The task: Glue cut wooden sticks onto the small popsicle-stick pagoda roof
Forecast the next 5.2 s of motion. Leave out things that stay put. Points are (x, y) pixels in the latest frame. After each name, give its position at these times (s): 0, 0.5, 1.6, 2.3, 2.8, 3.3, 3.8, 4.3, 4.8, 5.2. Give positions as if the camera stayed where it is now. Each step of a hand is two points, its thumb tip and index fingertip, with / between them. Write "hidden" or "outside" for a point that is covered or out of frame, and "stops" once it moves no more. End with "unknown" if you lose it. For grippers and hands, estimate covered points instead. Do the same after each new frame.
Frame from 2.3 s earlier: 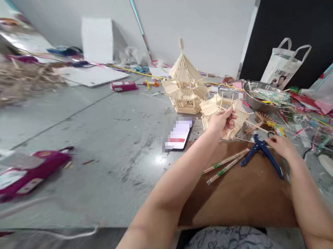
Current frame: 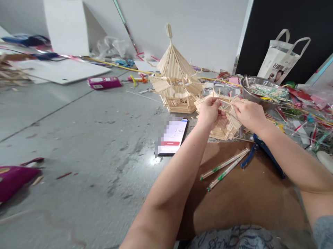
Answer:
left hand: (219, 101)/(222, 100) (219, 101)/(221, 101) (221, 103)/(223, 99) (220, 104)/(223, 99) (170, 97)/(166, 95) (175, 98)/(176, 97) (166, 89)/(174, 88) (164, 87)/(172, 83) (167, 86)/(176, 84) (166, 89)/(175, 87)

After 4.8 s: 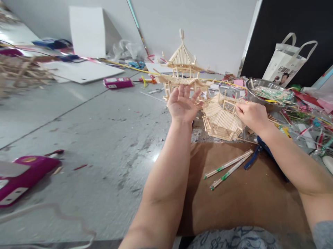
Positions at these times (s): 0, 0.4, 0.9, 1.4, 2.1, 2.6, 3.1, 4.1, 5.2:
long wooden stick: (235, 104) (234, 105) (235, 105) (234, 105) (234, 105) (235, 104) (241, 105) (266, 149) (262, 139)
tall stick pagoda with spire: (183, 75) (183, 75) (181, 76) (185, 81) stops
left hand: (177, 87)/(184, 86) (175, 90)/(183, 88) (171, 95)/(180, 93) (180, 100)/(186, 99) (190, 103)/(188, 104) (194, 103)/(193, 101) (199, 90)/(197, 82) (241, 155)/(241, 155) (242, 151)/(241, 158)
right hand: (238, 108)/(238, 112) (239, 108)/(238, 112) (238, 107)/(238, 112) (239, 108)/(239, 112) (239, 108)/(239, 112) (239, 108)/(239, 112) (244, 108)/(243, 112) (248, 156)/(246, 153) (265, 156)/(268, 152)

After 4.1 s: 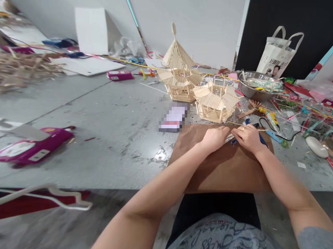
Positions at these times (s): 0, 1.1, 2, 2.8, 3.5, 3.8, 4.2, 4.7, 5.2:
blue cutting pliers: (259, 138) (250, 131) (249, 121) (241, 126) (235, 130) stops
long wooden stick: (249, 128) (244, 118) (249, 113) (242, 104) (246, 111) (246, 111) (247, 109) (249, 108) (252, 111)
left hand: (227, 134)/(227, 135) (227, 130)/(226, 137) (233, 131)/(230, 137) (226, 124)/(223, 131) (230, 127)/(224, 135) (230, 127)/(225, 133) (230, 127)/(224, 131) (226, 128)/(223, 136) (231, 129)/(223, 138)
right hand: (232, 133)/(232, 134) (252, 139)/(255, 136) (248, 133)/(241, 125) (242, 136)/(239, 122) (239, 140)/(235, 127) (240, 140)/(236, 129) (239, 141)/(236, 133) (239, 140)/(237, 132) (240, 140)/(236, 127)

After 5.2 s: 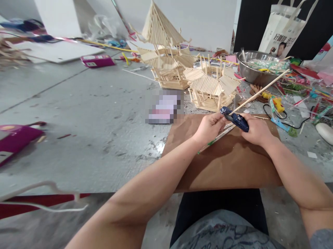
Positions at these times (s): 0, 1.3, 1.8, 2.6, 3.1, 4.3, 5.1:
blue cutting pliers: (236, 119) (236, 119) (236, 119) (235, 120) (244, 134) (243, 122) (246, 126)
long wooden stick: (258, 93) (259, 95) (260, 94) (258, 94) (247, 112) hidden hidden
short wooden stick piece: hidden hidden hidden hidden hidden (223, 114) (218, 92)
left hand: (231, 116)/(223, 128) (229, 120)/(229, 123) (229, 120)/(226, 127) (226, 119)/(228, 122) (230, 126)/(228, 131) (224, 115)/(224, 119) (216, 93)/(218, 98)
right hand: (242, 130)/(238, 116) (242, 130)/(237, 114) (243, 130)/(238, 115) (240, 130)/(237, 118) (245, 142)/(247, 146) (242, 131)/(249, 119) (218, 93)/(220, 96)

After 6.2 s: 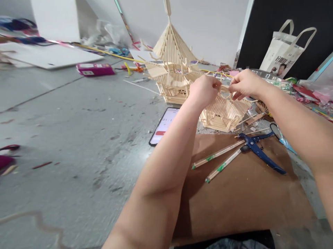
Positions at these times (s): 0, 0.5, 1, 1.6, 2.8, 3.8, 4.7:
short wooden stick piece: (225, 86) (224, 87) (225, 86) (228, 88) (228, 91) (229, 90) (263, 112)
left hand: (215, 90)/(219, 91) (215, 89)/(220, 89) (221, 88)/(226, 85) (224, 88)/(225, 91) (222, 89)/(226, 92) (221, 89)/(224, 93) (271, 116)/(263, 114)
right hand: (224, 91)/(227, 92) (225, 91)/(227, 94) (223, 89)/(226, 93) (221, 89)/(229, 90) (231, 93)/(231, 94) (228, 92)/(230, 94) (260, 133)/(259, 129)

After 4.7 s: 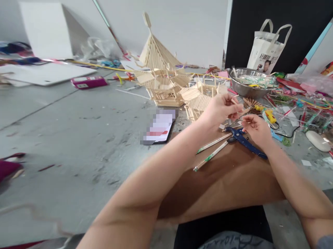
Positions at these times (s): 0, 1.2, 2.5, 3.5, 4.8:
blue cutting pliers: (243, 140) (242, 137) (257, 118) (233, 131) (233, 130)
short wooden stick piece: (237, 102) (224, 129) (232, 129) (222, 128) (223, 128)
left hand: (245, 106)/(236, 105) (229, 130)/(225, 135) (229, 133)/(229, 137) (223, 133)/(227, 134) (223, 134)/(221, 142)
right hand: (241, 124)/(241, 121) (244, 147)/(250, 141) (247, 129)/(242, 119) (242, 141)/(235, 126) (242, 141)/(235, 126)

